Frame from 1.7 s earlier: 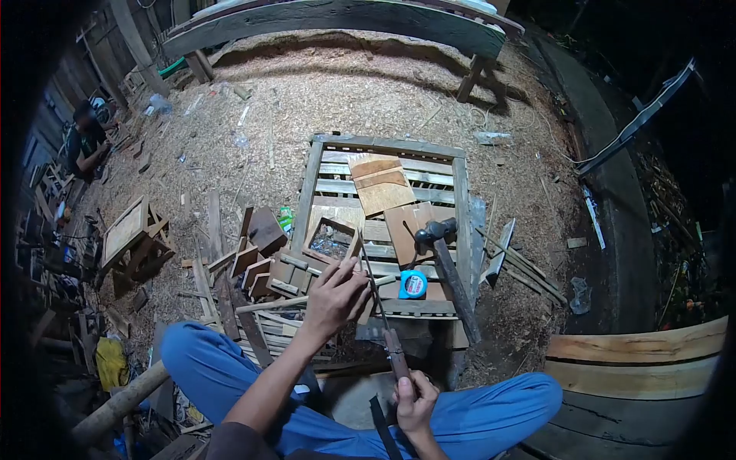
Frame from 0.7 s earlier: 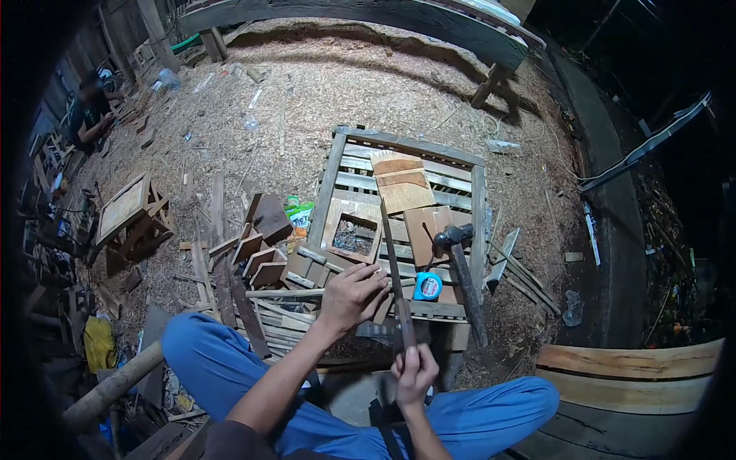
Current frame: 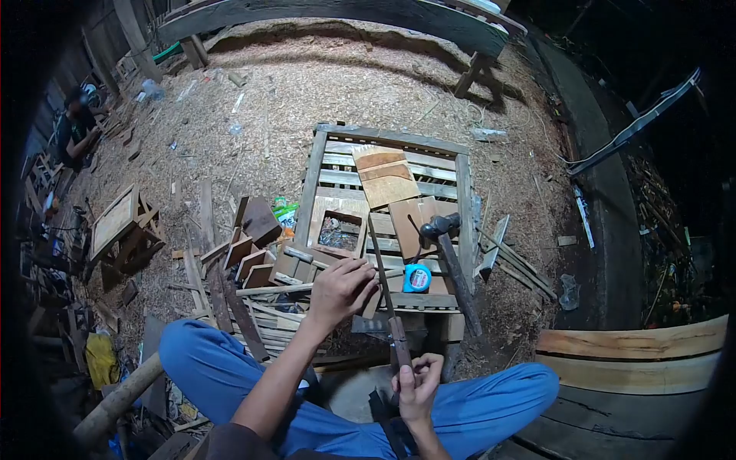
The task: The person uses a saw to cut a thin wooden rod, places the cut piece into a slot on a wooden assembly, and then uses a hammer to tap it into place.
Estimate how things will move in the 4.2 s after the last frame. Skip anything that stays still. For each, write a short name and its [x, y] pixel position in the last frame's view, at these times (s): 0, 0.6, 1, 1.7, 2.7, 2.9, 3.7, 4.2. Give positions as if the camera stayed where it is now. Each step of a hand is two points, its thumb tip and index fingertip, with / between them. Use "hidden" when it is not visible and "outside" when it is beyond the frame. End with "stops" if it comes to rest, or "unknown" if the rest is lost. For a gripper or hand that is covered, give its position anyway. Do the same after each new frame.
hand saw with brown handle: [390, 306] [386, 294] [387, 291] [392, 317] [391, 309] [392, 314] [390, 308] [387, 279]
right hand: [407, 361]/[406, 366] [397, 349]/[401, 328] [401, 351]/[402, 332] [407, 373]/[407, 354] [405, 364]/[407, 344] [406, 370]/[408, 351] [402, 367]/[403, 347] [401, 332]/[398, 313]

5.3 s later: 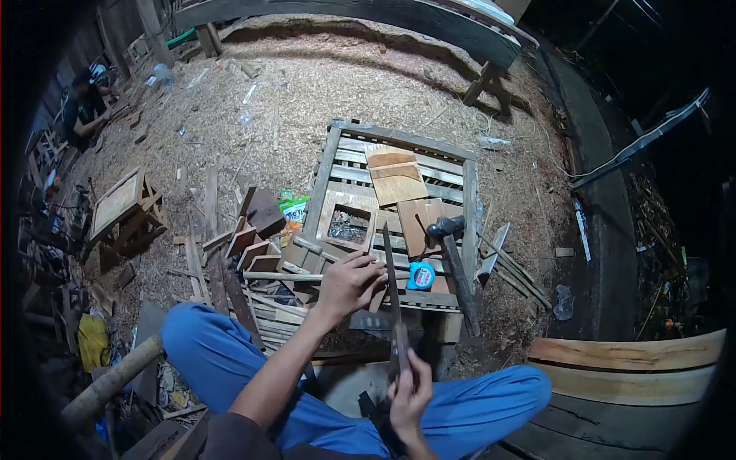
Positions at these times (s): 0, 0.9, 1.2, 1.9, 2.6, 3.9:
hand saw with brown handle: [397, 313] [397, 295] [397, 281] [398, 281] [401, 307] [400, 301]
right hand: [405, 369]/[407, 352] [405, 347]/[407, 330] [400, 342]/[404, 326] [405, 343]/[407, 325] [405, 363]/[410, 345] [410, 358]/[414, 339]

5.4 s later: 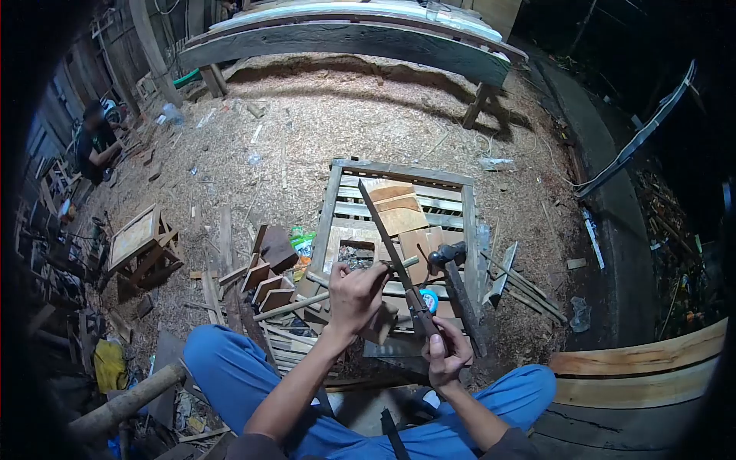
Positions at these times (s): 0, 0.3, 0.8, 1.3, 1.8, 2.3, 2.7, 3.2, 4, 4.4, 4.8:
hand saw with brown handle: [403, 274] [436, 260] [425, 255] [390, 255] [383, 259] [383, 259] [383, 259] [383, 259] [400, 257] [409, 265] [386, 320]
long thin wooden rod: [329, 296] [352, 288] [329, 305] [288, 305] [274, 311] [257, 307] [260, 310] [264, 309] [290, 310] stops
brown wooden board with short dowel pieces: [368, 315] [368, 315] [368, 315] [368, 315] [352, 307] [324, 280] [322, 266] [321, 260] [313, 255] stops
left hand: [385, 279]/[385, 268] [391, 276]/[395, 267] [375, 289]/[377, 278] [329, 286]/[330, 273] [314, 289]/[318, 277] [291, 280]/[291, 268] [294, 283]/[293, 271] [305, 287]/[306, 275] [336, 310]/[342, 291] [340, 304]/[342, 289] [342, 302]/[340, 291]
right hand: [432, 337]/[434, 318] [453, 338]/[456, 320] [431, 313]/[437, 293] [403, 310]/[406, 294] [360, 345]/[363, 297] [307, 319]/[328, 282] [303, 312]/[320, 274] [314, 313]/[326, 283] [397, 323]/[413, 295] [410, 317]/[424, 295] [394, 352]/[409, 332]

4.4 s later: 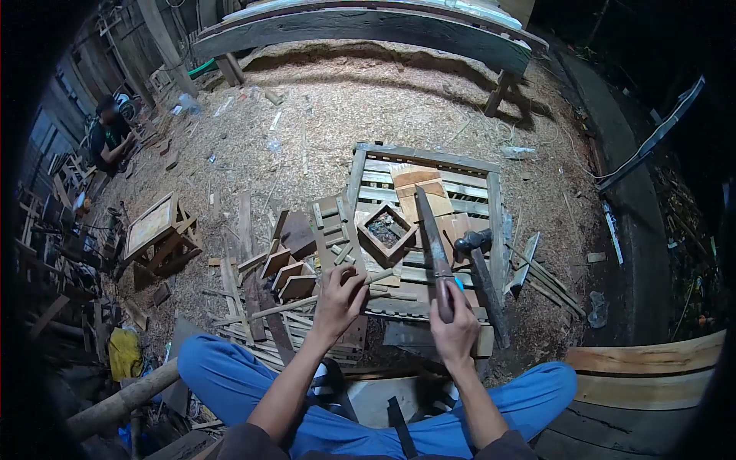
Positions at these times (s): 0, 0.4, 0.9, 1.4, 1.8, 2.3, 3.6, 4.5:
hand saw with brown handle: [437, 251] [415, 307] [390, 309] [386, 313] [383, 316] [383, 316] [391, 314] [440, 243]
long thin wooden rod: [319, 298] [315, 299] [314, 301] [316, 301] [314, 298] [313, 298] [321, 292] [289, 301]
left hand: [364, 291]/[367, 275] [366, 288]/[364, 277] [364, 283]/[361, 278] [366, 284]/[361, 280] [367, 286]/[362, 281] [367, 286]/[363, 281] [360, 277]/[358, 269] [326, 272]/[320, 264]
right hand: [435, 305]/[451, 282] [420, 341]/[435, 320] [409, 363]/[421, 343] [412, 370]/[423, 353] [405, 371]/[418, 354] [408, 373]/[418, 356] [414, 377]/[428, 361] [435, 291]/[440, 277]

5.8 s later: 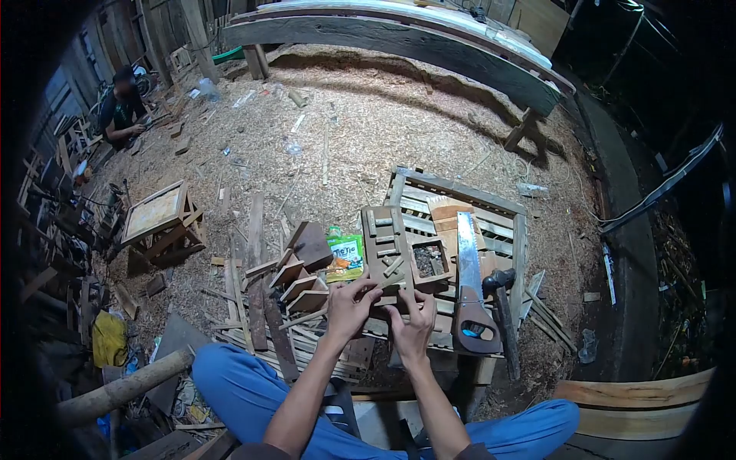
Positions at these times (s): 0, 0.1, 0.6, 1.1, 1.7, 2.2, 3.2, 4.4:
long thin wooden rod: [329, 309] [327, 307] [335, 309] [394, 334] [429, 334] [430, 334] [404, 338] [372, 338]
hammer with wooden handle: [505, 314] [505, 314] [505, 314] [505, 314] [506, 308] [498, 265] [491, 258] [486, 253]
left hand: [378, 291]/[373, 282] [377, 290]/[371, 281] [381, 296]/[375, 287] [443, 335]/[441, 326] [466, 343]/[469, 333] [464, 337]/[467, 325] [451, 341]/[450, 330] [416, 333]/[420, 321]
right hand: [389, 308]/[401, 290] [386, 304]/[399, 287] [446, 320]/[466, 298] [489, 342]/[511, 316] [509, 346]/[522, 325] [506, 302]/[515, 285] [494, 324]/[506, 300] [449, 352]/[457, 315]

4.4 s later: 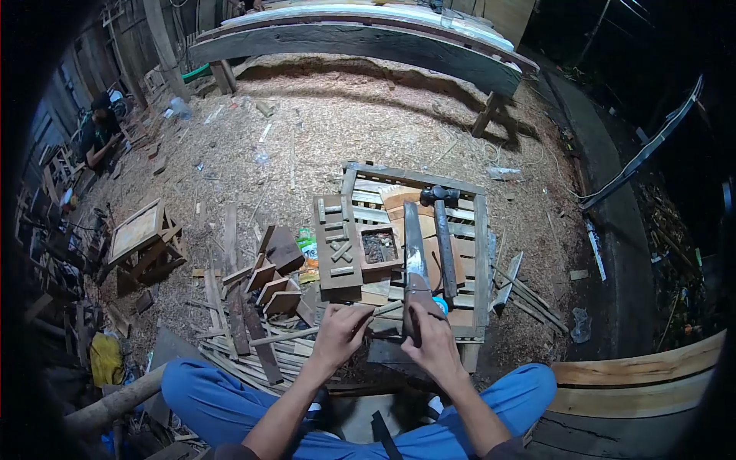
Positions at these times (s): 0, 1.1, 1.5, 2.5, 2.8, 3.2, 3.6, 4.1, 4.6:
hand saw with brown handle: [415, 264] [512, 339] [514, 337] [516, 346] [515, 350] [513, 351] [512, 344] [514, 357] [513, 359]
long thin wooden rod: [324, 328] [446, 328] stops
left hand: [368, 321]/[371, 309] [481, 334]/[484, 326] [483, 336]/[487, 328] [483, 337]/[487, 327] [482, 337]/[486, 327] [486, 333]/[486, 327] [484, 334]/[487, 326] [481, 336]/[487, 326] [487, 333]/[487, 328]
right hand: [407, 340]/[409, 301] [502, 384]/[511, 374] [507, 378]/[513, 371] [508, 389]/[517, 381] [509, 394]/[515, 387] [508, 397]/[512, 390] [503, 390]/[509, 384] [509, 400]/[513, 398] [509, 402]/[513, 401]

